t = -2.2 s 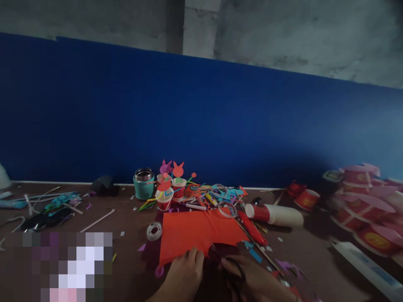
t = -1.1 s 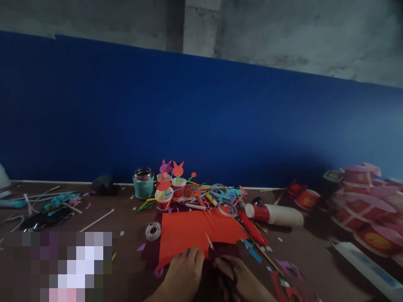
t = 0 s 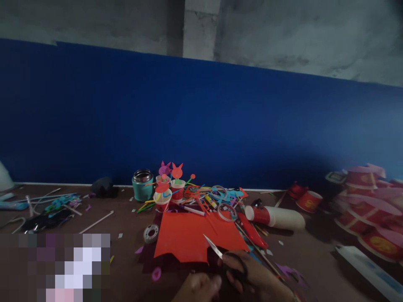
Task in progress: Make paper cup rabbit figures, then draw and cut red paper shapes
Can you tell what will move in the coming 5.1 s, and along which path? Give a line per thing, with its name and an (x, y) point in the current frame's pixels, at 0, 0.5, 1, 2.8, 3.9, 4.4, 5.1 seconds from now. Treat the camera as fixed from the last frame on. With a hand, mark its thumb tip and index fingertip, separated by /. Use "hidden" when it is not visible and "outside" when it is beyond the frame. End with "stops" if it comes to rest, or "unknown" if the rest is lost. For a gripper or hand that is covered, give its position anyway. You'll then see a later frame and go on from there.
red paper sheet: (199, 234) (195, 242) (197, 236) (211, 252) (208, 245) (207, 245) (210, 250)
black-handled scissors: (225, 259) (226, 271) (228, 263) (225, 263) (218, 269) (217, 275) (213, 279)
left hand: (214, 274)/(212, 297) (197, 268)/(201, 286) (196, 262)/(201, 293) (196, 257)/(194, 268) (195, 253)/(193, 261) (187, 239)/(189, 243) (189, 243)/(189, 248)
right hand: (219, 254)/(219, 270) (225, 276)/(226, 287) (232, 271)/(233, 277) (232, 277)/(225, 272) (216, 283)/(213, 274) (212, 290)/(212, 280) (201, 280)/(204, 283)

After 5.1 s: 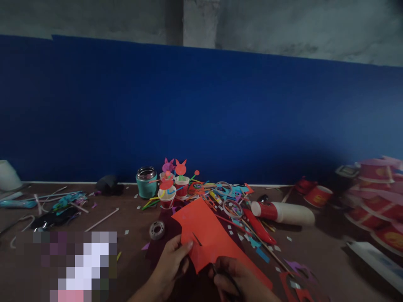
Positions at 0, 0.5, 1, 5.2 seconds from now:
red paper sheet: (217, 246) (220, 249) (221, 249) (228, 240)
black-handled scissors: (220, 275) (219, 279) (220, 281) (229, 268)
left hand: (195, 240)/(195, 244) (198, 245)/(197, 251) (202, 250)/(202, 257) (194, 249)/(194, 255)
right hand: (209, 277)/(211, 279) (209, 280)/(207, 284) (205, 281)/(200, 277) (222, 270)/(219, 281)

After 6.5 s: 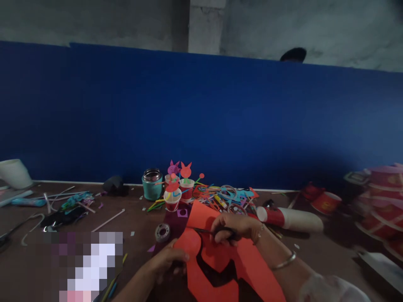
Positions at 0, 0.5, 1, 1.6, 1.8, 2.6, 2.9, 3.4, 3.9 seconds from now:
red paper sheet: (236, 253) (268, 265) stops
black-handled scissors: (217, 232) (219, 230) (226, 227) (226, 230) (218, 236) stops
red paper cutout piece: (205, 284) (199, 241) (206, 236) (205, 227) (203, 228) (205, 231) (205, 231) (207, 230) hidden
left hand: (186, 255)/(188, 253) (184, 230)/(179, 235) (211, 228)/(205, 231) (206, 227)/(202, 225) (203, 224)/(204, 225) (205, 226)/(201, 227) (207, 227)/(206, 232) (208, 228)/(208, 231) unknown
right hand: (216, 242)/(213, 244) (215, 230)/(211, 226) (215, 227)/(220, 219) (217, 232)/(219, 228) (211, 240)/(208, 238) (208, 241)/(203, 231) (208, 240)/(205, 231) (212, 239)/(207, 228) (211, 236)/(207, 234)

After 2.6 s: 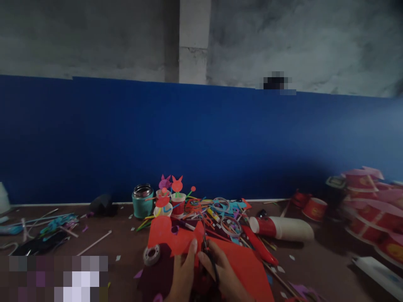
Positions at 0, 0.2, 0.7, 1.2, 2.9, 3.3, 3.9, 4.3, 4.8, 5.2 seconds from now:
black-handled scissors: (208, 252) (208, 252) (209, 252) (209, 252) (212, 249) (213, 249) (219, 247) (221, 245) (221, 242) (217, 253)
red paper cutout piece: (196, 247) (197, 247) (198, 246) hidden (199, 256) (199, 256) (200, 257) (202, 258) (207, 255) (201, 255)
right hand: (198, 256)/(194, 248) (198, 256)/(196, 248) (202, 253)/(198, 243) (201, 251)/(199, 250) (201, 254)/(207, 255) (203, 253)/(209, 256) (208, 249)/(215, 252) (211, 249)/(214, 251) (211, 245)/(215, 249) (215, 269)/(213, 264)

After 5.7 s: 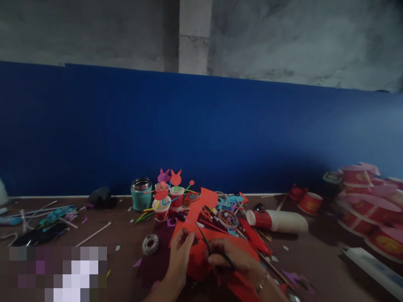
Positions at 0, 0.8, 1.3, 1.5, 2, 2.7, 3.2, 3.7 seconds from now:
right hand: (208, 261)/(207, 260) (209, 260)/(213, 262) (210, 258)/(214, 262) (210, 258)/(214, 262) (209, 259)/(211, 260) (207, 261)/(210, 261) (205, 260)/(208, 261) (202, 254)/(208, 260)

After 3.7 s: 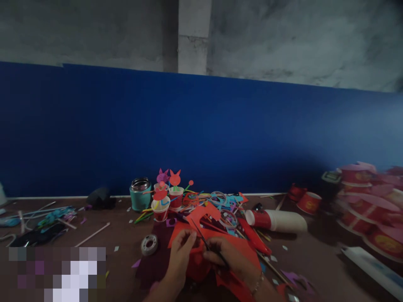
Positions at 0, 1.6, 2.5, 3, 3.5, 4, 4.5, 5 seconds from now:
black-handled scissors: (208, 247) (210, 248) (216, 253) (219, 253) (216, 232) (218, 235) (220, 232) (203, 245)
red paper cutout piece: (198, 252) (199, 254) (198, 258) (199, 259) (204, 247) (202, 248) (200, 249) (192, 242)
left hand: (197, 232)/(196, 238) (199, 236)/(193, 240) (198, 245)/(195, 246) (199, 246)/(196, 248) (205, 245)/(197, 250) (194, 241)/(192, 235) (195, 231)/(191, 231) (189, 224)/(189, 233)
right hand: (201, 254)/(207, 260) (207, 259)/(212, 262) (214, 266)/(214, 259) (218, 266)/(217, 264) (205, 236)/(212, 235) (211, 242)/(213, 239) (213, 229)/(214, 222) (195, 250)/(197, 252)

